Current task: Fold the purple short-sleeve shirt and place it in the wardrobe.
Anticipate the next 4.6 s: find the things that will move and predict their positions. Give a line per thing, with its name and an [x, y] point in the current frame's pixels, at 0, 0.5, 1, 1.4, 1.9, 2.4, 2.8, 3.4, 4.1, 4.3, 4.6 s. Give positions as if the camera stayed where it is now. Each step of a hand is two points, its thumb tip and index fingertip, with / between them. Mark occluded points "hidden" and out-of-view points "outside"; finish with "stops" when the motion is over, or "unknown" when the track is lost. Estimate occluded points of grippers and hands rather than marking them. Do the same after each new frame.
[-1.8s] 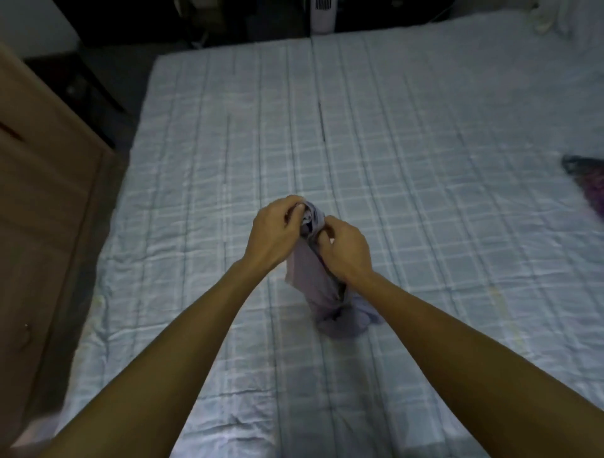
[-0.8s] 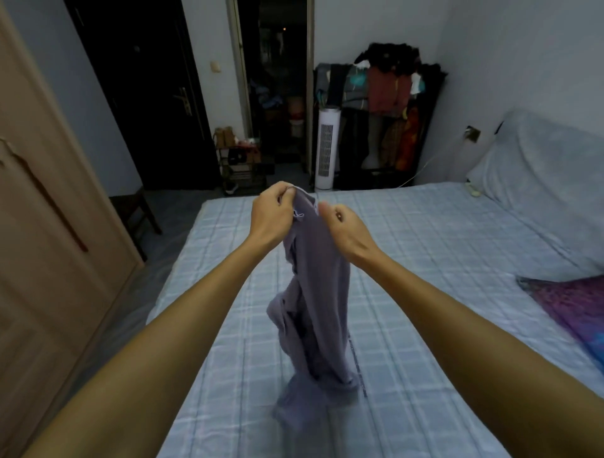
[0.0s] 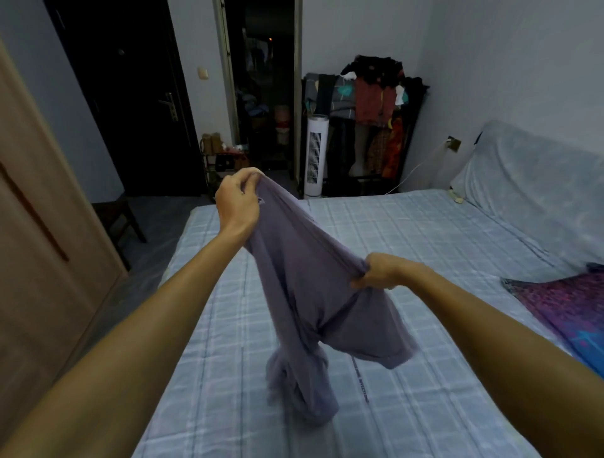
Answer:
purple short-sleeve shirt: [311, 288] [326, 294] [322, 287] [332, 220] [337, 337] [333, 431] [333, 431] [335, 409] [330, 413] [330, 412] [311, 409]
left hand: [252, 173]/[264, 175] [247, 182]/[256, 183] [261, 179]/[269, 184] [256, 137]/[263, 140] [283, 334]/[278, 347] outside [313, 362]/[309, 365] [338, 335]/[330, 316] [340, 333]/[335, 318] [337, 347]/[334, 332] [301, 345]/[294, 340]
right hand: [350, 284]/[367, 279] [388, 259]/[402, 259] [420, 222]/[411, 224] [423, 165]/[412, 154] [432, 354]/[417, 347] outside [371, 380]/[370, 375] [354, 336]/[356, 327] [383, 344]/[391, 344] [380, 334]/[385, 337] [309, 334]/[311, 336]

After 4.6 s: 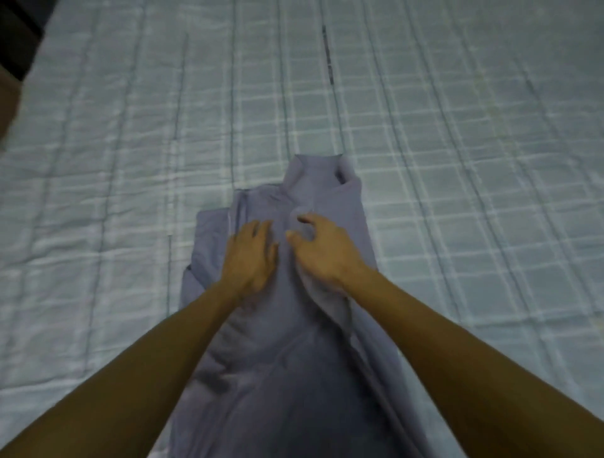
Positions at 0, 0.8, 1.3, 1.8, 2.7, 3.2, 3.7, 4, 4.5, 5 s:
purple short-sleeve shirt: [293, 335] [295, 336] [308, 337] [323, 368] [327, 345] [341, 346] [328, 356] [327, 347] [326, 334] [331, 402]
left hand: [277, 241]/[267, 227] [244, 228]/[241, 226] [295, 305]/[290, 283] [341, 340]/[345, 310] outside outside outside outside outside outside
right hand: [290, 229]/[296, 229] [308, 284]/[315, 266] [340, 307]/[341, 287] [375, 342]/[379, 361] outside outside outside outside outside outside

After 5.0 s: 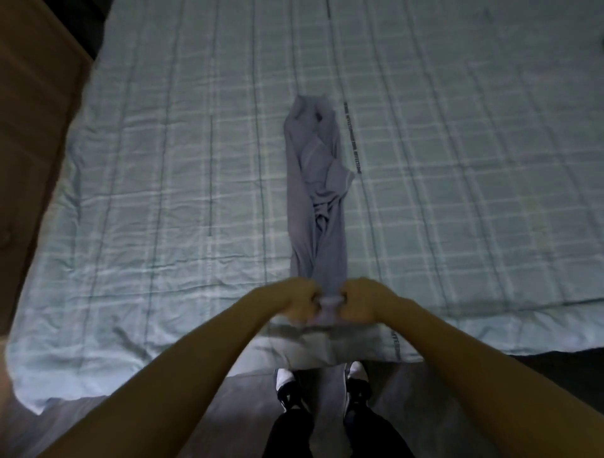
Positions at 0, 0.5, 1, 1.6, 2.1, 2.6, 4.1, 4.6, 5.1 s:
purple short-sleeve shirt: [317, 212] [318, 199] [318, 211] [320, 213] [317, 212] [315, 226] [297, 191] outside hidden
left hand: [312, 308]/[309, 311] [321, 285]/[318, 258] [319, 292]/[317, 290] [316, 232]/[315, 217] [312, 275]/[316, 253] [306, 211]/[302, 198] [283, 208]/[290, 184] [39, 113]/[14, 20] unknown
right hand: [333, 310]/[343, 308] [325, 291]/[324, 258] [330, 285]/[339, 295] [338, 237]/[344, 219] [328, 269]/[327, 257] [330, 211]/[333, 196] [316, 213]/[308, 187] [118, 69]/outside unknown

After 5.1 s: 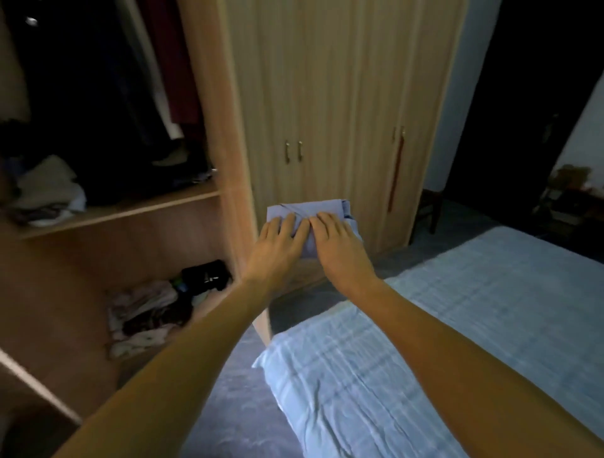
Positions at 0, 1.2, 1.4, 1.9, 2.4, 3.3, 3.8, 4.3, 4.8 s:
purple short-sleeve shirt: [311, 225] [82, 166] [72, 164] [42, 155] [45, 173] stops
left hand: [289, 244]/[298, 224] [72, 171]/[72, 163] [63, 171]/[62, 164] [30, 165]/[29, 158] [50, 198]/[39, 182] [41, 170]/[36, 174] [40, 169]/[35, 171] outside outside
right hand: [323, 252]/[318, 220] [100, 175]/[87, 158] [89, 175]/[75, 159] [58, 163]/[44, 152] [51, 187]/[46, 176] [51, 166]/[51, 161] [57, 165]/[57, 164] outside outside

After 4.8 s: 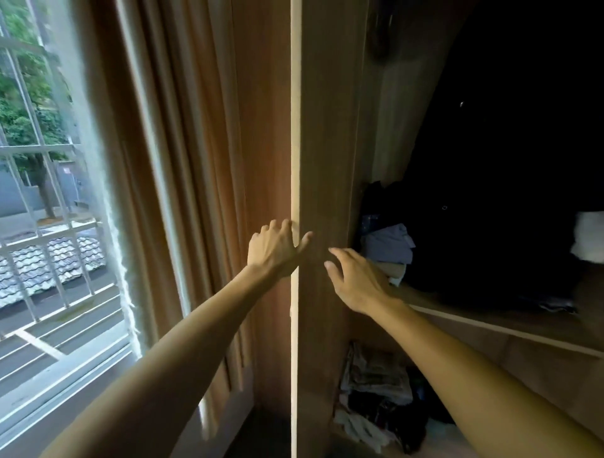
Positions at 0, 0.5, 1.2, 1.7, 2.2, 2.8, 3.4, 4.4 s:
light wooden wardrobe door: [323, 217] [329, 208] [392, 199] [387, 201] [386, 198] [379, 217] stops
left hand: [311, 230]/[289, 227] [343, 235]/[311, 227] [488, 254]/[465, 216] [487, 248]/[478, 210] [481, 241]/[479, 204] [506, 237]/[495, 225] outside outside
right hand: [327, 259]/[330, 246] [362, 247]/[367, 235] [506, 253]/[503, 241] [512, 241]/[508, 232] [504, 231]/[506, 225] [529, 236]/[535, 230] outside outside

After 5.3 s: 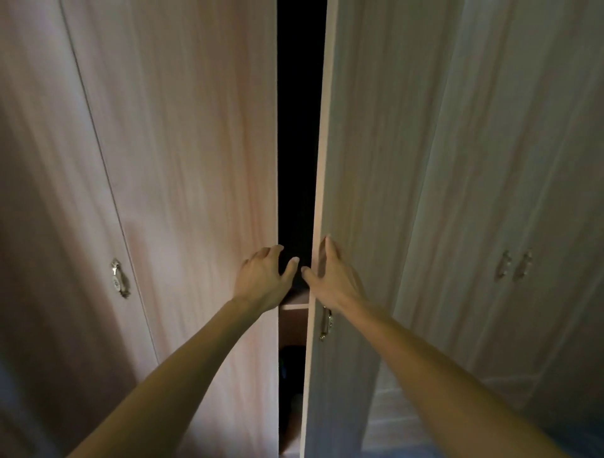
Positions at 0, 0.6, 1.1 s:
light wooden wardrobe door: [368, 217] [349, 211] [357, 205]
left hand: [295, 256]/[282, 245] [269, 235]/[262, 225] [259, 228]/[252, 219]
right hand: [302, 265]/[329, 231] [273, 236]/[295, 210] [269, 228]/[287, 206]

